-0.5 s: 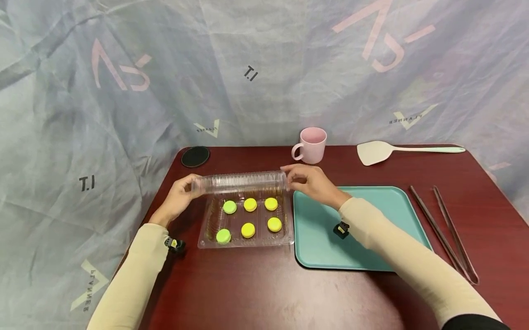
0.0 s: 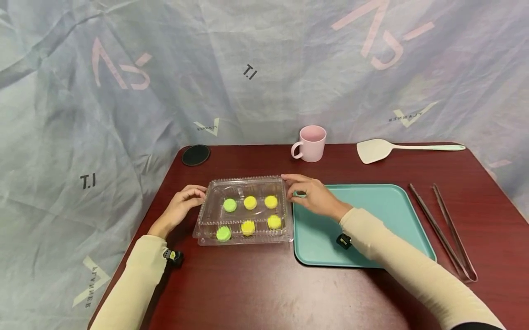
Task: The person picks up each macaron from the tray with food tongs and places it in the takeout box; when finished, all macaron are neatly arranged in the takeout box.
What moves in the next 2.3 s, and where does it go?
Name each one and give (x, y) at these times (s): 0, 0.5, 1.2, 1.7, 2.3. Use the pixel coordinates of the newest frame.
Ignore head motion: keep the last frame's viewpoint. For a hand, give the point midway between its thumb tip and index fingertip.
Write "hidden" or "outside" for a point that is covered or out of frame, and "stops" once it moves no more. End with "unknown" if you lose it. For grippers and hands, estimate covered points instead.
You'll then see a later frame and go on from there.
left hand: (207, 199) (205, 205) (206, 234) stops
right hand: (292, 200) (295, 202) (291, 229) stops

